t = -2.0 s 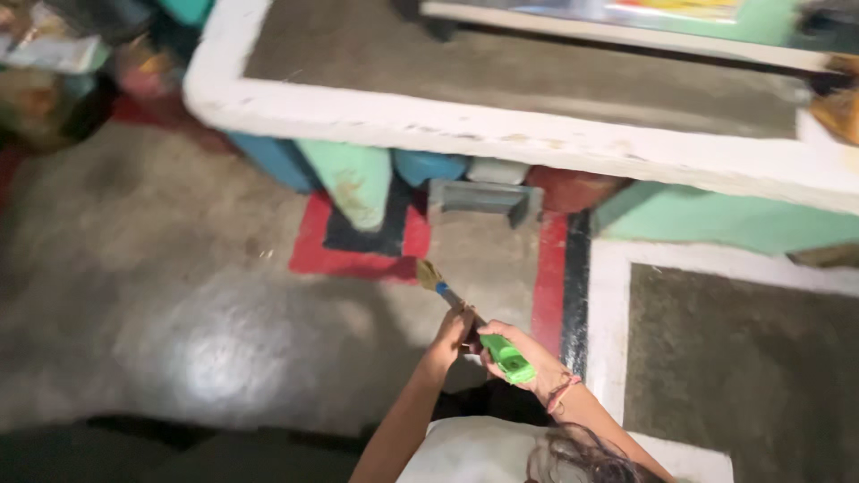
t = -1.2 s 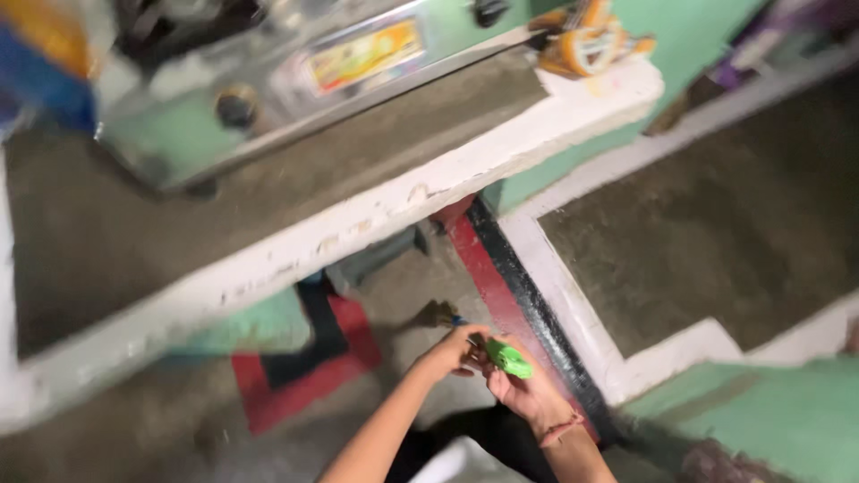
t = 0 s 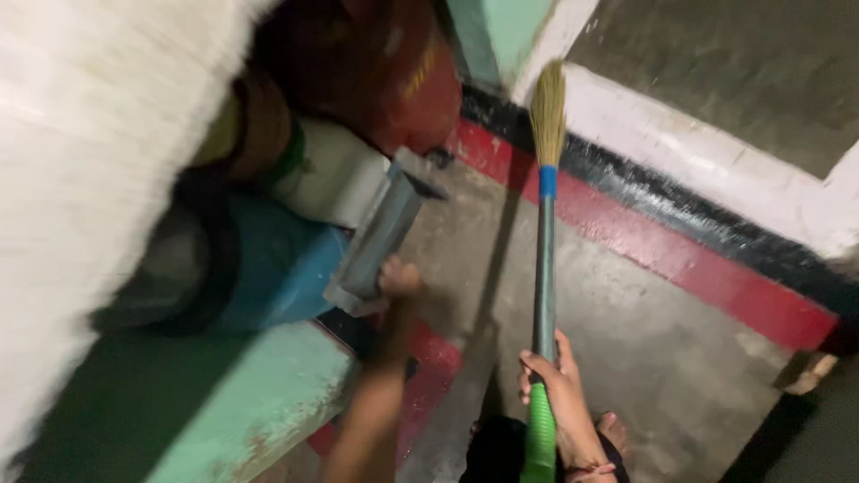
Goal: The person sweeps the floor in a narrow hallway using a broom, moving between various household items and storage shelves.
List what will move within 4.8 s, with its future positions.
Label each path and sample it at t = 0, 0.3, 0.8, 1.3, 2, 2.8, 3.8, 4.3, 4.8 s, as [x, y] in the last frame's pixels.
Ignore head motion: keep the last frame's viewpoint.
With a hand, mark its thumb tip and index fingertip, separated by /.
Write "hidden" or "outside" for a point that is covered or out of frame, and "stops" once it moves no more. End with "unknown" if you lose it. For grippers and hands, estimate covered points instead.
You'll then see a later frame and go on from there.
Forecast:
grass broom with green grip: [546, 248] [541, 244] [546, 230] [561, 234] [532, 252] [457, 275] [426, 307] [431, 299] [398, 296]
small grey stool: [383, 231] [389, 232] [386, 231] [454, 266] [536, 289] [525, 299] stops
left hand: [409, 257]/[406, 258] [365, 257]/[353, 240] [379, 241]/[359, 238] [444, 291]/[436, 288] [516, 321]/[505, 303] [505, 359]/[507, 352] [487, 404]/[489, 400] [484, 407]/[487, 402] [491, 391]/[498, 391]
right hand: [528, 357]/[540, 325] [525, 344]/[537, 319] [533, 342]/[549, 322] [541, 347]/[557, 323] [535, 377]/[557, 338] [530, 349]/[509, 301] [494, 393]/[478, 340] [512, 386]/[491, 332] [482, 376]/[452, 323]

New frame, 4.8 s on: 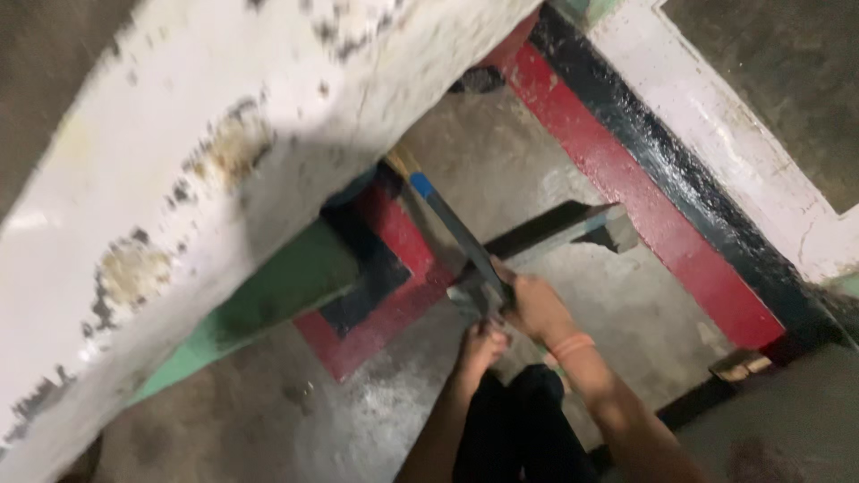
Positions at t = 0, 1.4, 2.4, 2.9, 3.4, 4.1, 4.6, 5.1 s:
grass broom with green grip: [448, 217] [466, 318] [415, 303] [386, 310] [466, 280] [494, 294] [446, 350] [471, 327]
left hand: [493, 320]/[498, 321] [487, 373]/[492, 365] [471, 393]/[485, 392] [451, 390]/[461, 388] [456, 397]/[465, 399] [451, 404]/[460, 399] [465, 373]/[475, 367] [477, 370]/[488, 365]
right hand: [509, 310]/[494, 257] [534, 396]/[518, 354] [482, 364]/[467, 337] [455, 341]/[431, 322] [536, 362]/[517, 308] [518, 395]/[533, 345] [507, 457]/[501, 400] [538, 443]/[524, 380]

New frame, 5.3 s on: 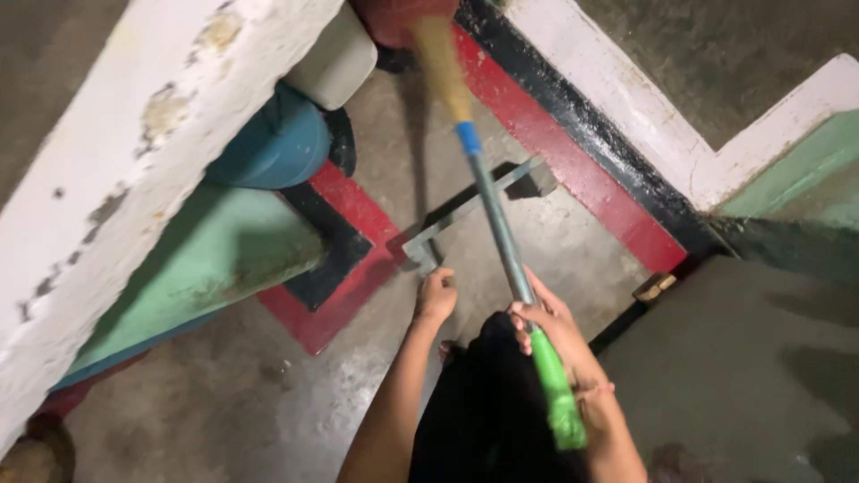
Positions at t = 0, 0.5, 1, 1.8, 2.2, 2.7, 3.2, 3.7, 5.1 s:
grass broom with green grip: [486, 195] [526, 172] [510, 163] [517, 156] [504, 154] [483, 205] [515, 241] [380, 304] [278, 408]
small grey stool: [475, 205] [477, 202] [471, 207] [370, 116] stops
left hand: [452, 281]/[449, 272] [462, 226]/[456, 202] [455, 212]/[456, 203] [369, 129]/[358, 119] [360, 111]/[345, 94] [435, 231]/[413, 212] [458, 310]/[455, 307] [425, 371]/[422, 366] [357, 450]/[359, 445]
right hand: [515, 308]/[517, 266] [505, 259]/[525, 233] [485, 246]/[504, 222] [490, 256]/[507, 231] [476, 251]/[494, 229] [497, 287]/[521, 262] [555, 354]/[561, 299] [468, 376]/[430, 335] [335, 460]/[315, 420]

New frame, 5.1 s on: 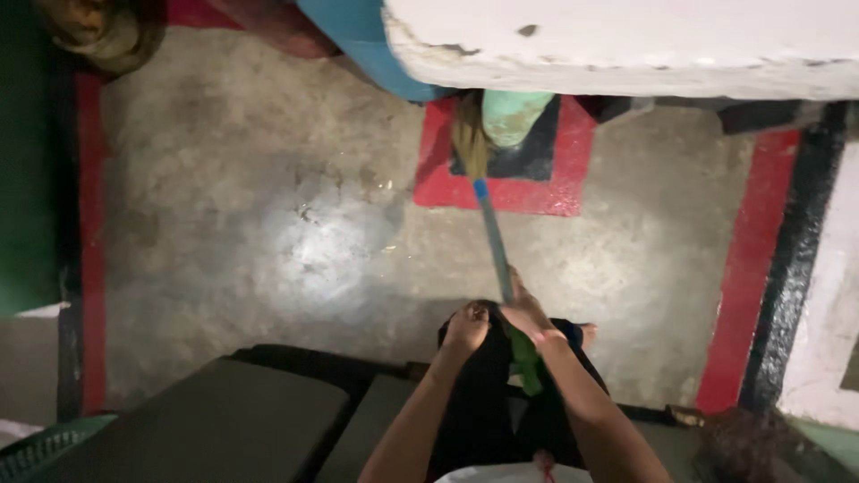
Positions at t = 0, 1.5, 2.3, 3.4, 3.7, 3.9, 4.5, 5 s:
grass broom with green grip: [491, 228] [497, 279] [465, 351] [415, 354] [320, 319] [343, 224] [271, 242] [268, 251]
left hand: [484, 311]/[482, 309] [524, 330]/[536, 334] [518, 387]/[524, 386] [455, 405]/[454, 397] [434, 370]/[444, 365] [397, 304]/[400, 298] [342, 282]/[352, 276] [298, 282]/[312, 280]
right hand: [503, 308]/[506, 265] [551, 350]/[540, 314] [515, 404]/[506, 385] [456, 418]/[451, 369] [389, 351]/[367, 315] [408, 284]/[393, 240] [346, 274]/[326, 244] [318, 274]/[302, 251]

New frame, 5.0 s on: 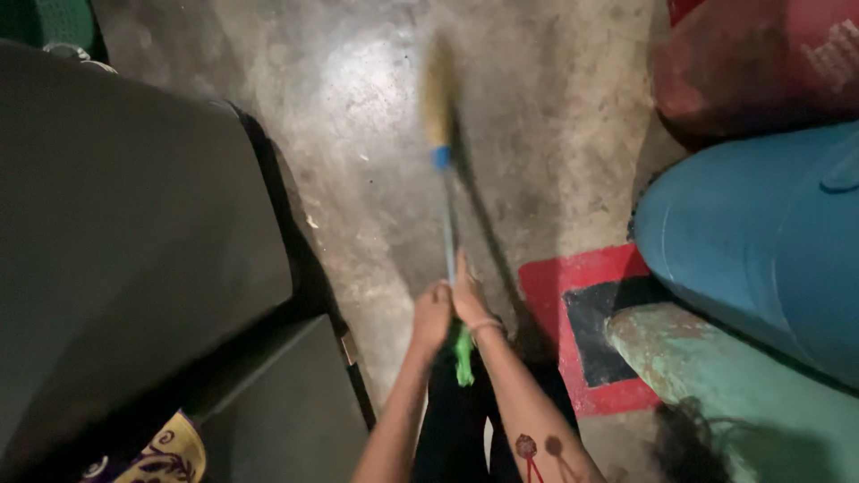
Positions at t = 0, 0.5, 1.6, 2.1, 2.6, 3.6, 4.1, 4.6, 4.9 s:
grass broom with green grip: [447, 201] [569, 157] [435, 6] outside outside outside outside outside outside
left hand: [443, 287]/[447, 292] [481, 241]/[479, 238] [453, 141]/[464, 150] [541, 50]/[539, 55] [438, 18]/[444, 37] outside outside outside outside
right hand: [450, 283]/[467, 248] [515, 224]/[553, 204] [470, 105]/[475, 60] [596, 43]/[626, 29] [435, 3]/outside outside outside outside outside

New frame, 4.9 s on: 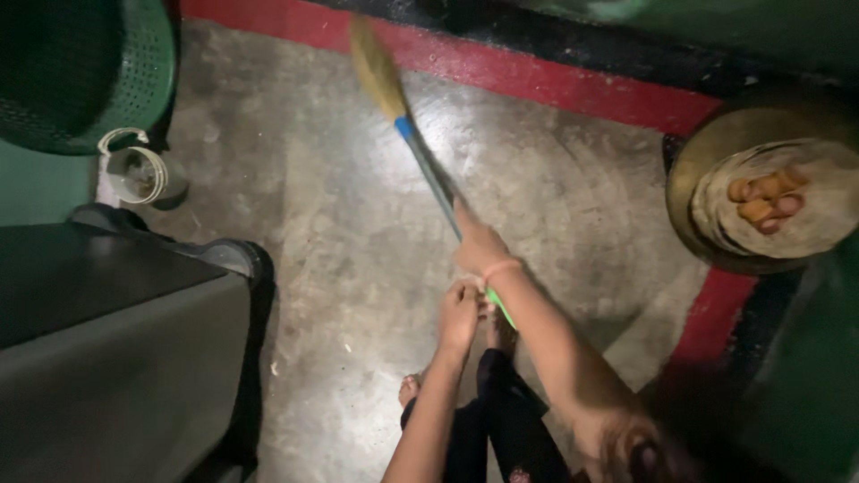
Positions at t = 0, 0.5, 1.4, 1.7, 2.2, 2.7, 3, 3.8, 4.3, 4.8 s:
grass broom with green grip: [424, 164] [544, 197] [389, 256] [351, 235] [317, 151] [353, 234] [317, 265] [351, 397] outside outside
left hand: [472, 284]/[484, 286] [486, 308]/[496, 313] [418, 317]/[430, 316] [394, 314]/[404, 316] [365, 283]/[373, 279] [370, 318]/[377, 312] [379, 322]/[384, 314] [433, 428]/[431, 411] outside/[463, 474] outside
right hand: [464, 245]/[456, 191] [576, 326]/[585, 264] [454, 365]/[441, 300] [400, 332]/[395, 276] [360, 231]/[354, 183] [408, 348]/[402, 292] [391, 354]/[370, 307] outside/[426, 453] outside outside

